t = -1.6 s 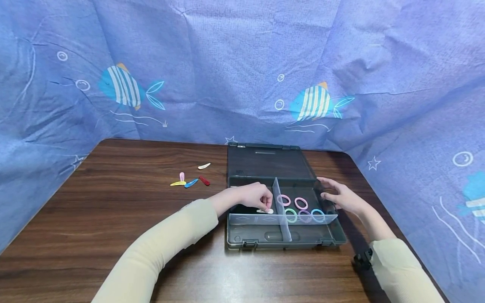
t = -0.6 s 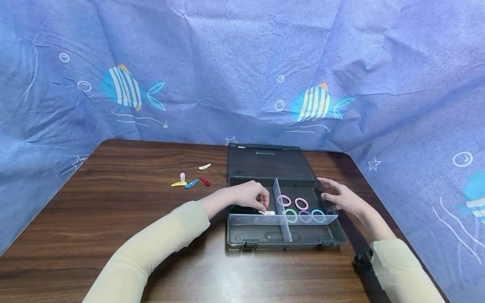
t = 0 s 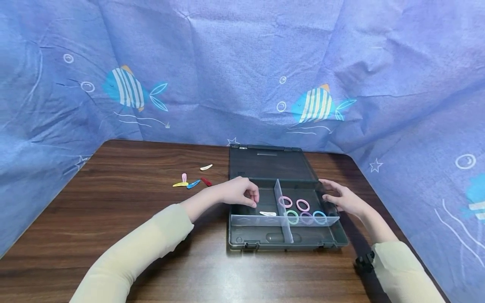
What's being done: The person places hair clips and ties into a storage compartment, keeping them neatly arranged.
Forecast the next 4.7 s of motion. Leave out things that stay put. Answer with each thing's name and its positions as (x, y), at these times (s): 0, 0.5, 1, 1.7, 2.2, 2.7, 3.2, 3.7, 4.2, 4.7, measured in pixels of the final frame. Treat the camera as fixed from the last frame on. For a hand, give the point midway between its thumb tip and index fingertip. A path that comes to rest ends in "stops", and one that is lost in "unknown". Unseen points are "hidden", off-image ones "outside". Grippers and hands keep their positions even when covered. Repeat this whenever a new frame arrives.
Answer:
yellow hair clip: (180, 184) (180, 184) (180, 184) (180, 184) (181, 185) (182, 185) (182, 183) (184, 180) (189, 178) (198, 174)
left hand: (256, 205) (240, 197) (213, 184) (189, 180) (181, 186) (180, 187) (180, 184) (182, 181) (187, 179) (196, 175)

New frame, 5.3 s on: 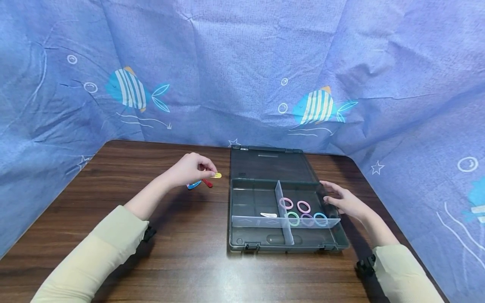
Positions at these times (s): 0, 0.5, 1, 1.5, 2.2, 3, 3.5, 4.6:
yellow hair clip: (216, 175) (235, 177) (252, 182) (263, 190) (271, 200) (269, 208) stops
left hand: (215, 175) (233, 177) (251, 183) (263, 190) (272, 202) (269, 208) (270, 208) (260, 198)

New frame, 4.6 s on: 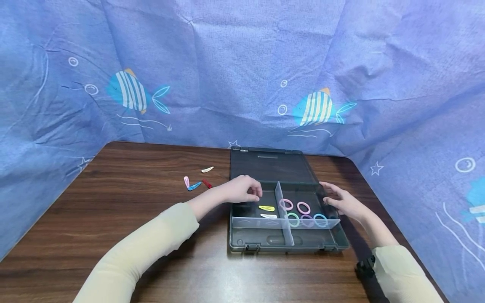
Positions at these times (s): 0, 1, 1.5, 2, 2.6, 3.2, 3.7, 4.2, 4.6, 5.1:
pink hair clip: (186, 182) (186, 182) (186, 182) (186, 182) (187, 182) (187, 181) (186, 182) (187, 181) (189, 179) (199, 175)
left hand: (260, 199) (231, 183) (208, 176) (193, 176) (189, 181) (185, 183) (184, 184) (184, 182) (187, 181) (196, 176)

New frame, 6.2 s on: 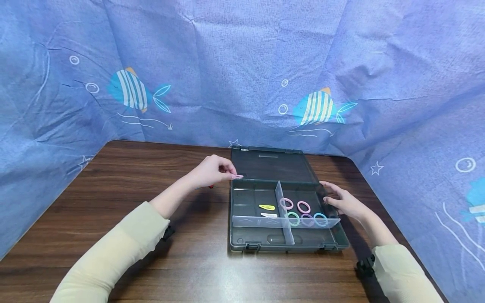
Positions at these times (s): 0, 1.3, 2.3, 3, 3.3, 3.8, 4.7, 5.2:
pink hair clip: (237, 176) (268, 193) (268, 200) stops
left hand: (235, 178) (266, 194) (266, 202) (266, 201) (266, 202) (263, 200) (243, 188) (223, 181)

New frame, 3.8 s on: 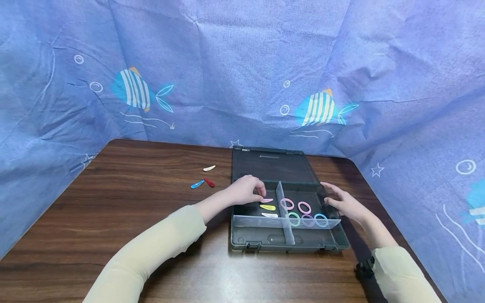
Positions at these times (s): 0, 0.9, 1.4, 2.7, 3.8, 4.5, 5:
blue hair clip: (198, 184) (198, 184) hidden (198, 184) (202, 185) (206, 183) (211, 180)
left hand: (264, 200) (245, 188) (224, 181) (198, 182) (199, 187) (203, 184) (209, 181)

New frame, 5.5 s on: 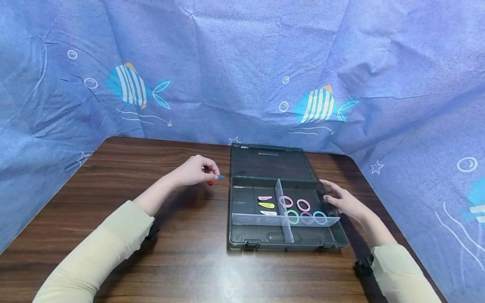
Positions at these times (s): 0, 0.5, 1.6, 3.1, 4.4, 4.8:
blue hair clip: (219, 177) (231, 180) (248, 201) (247, 210) stops
left hand: (216, 179) (228, 182) (249, 202) (248, 211) (216, 178) (211, 176)

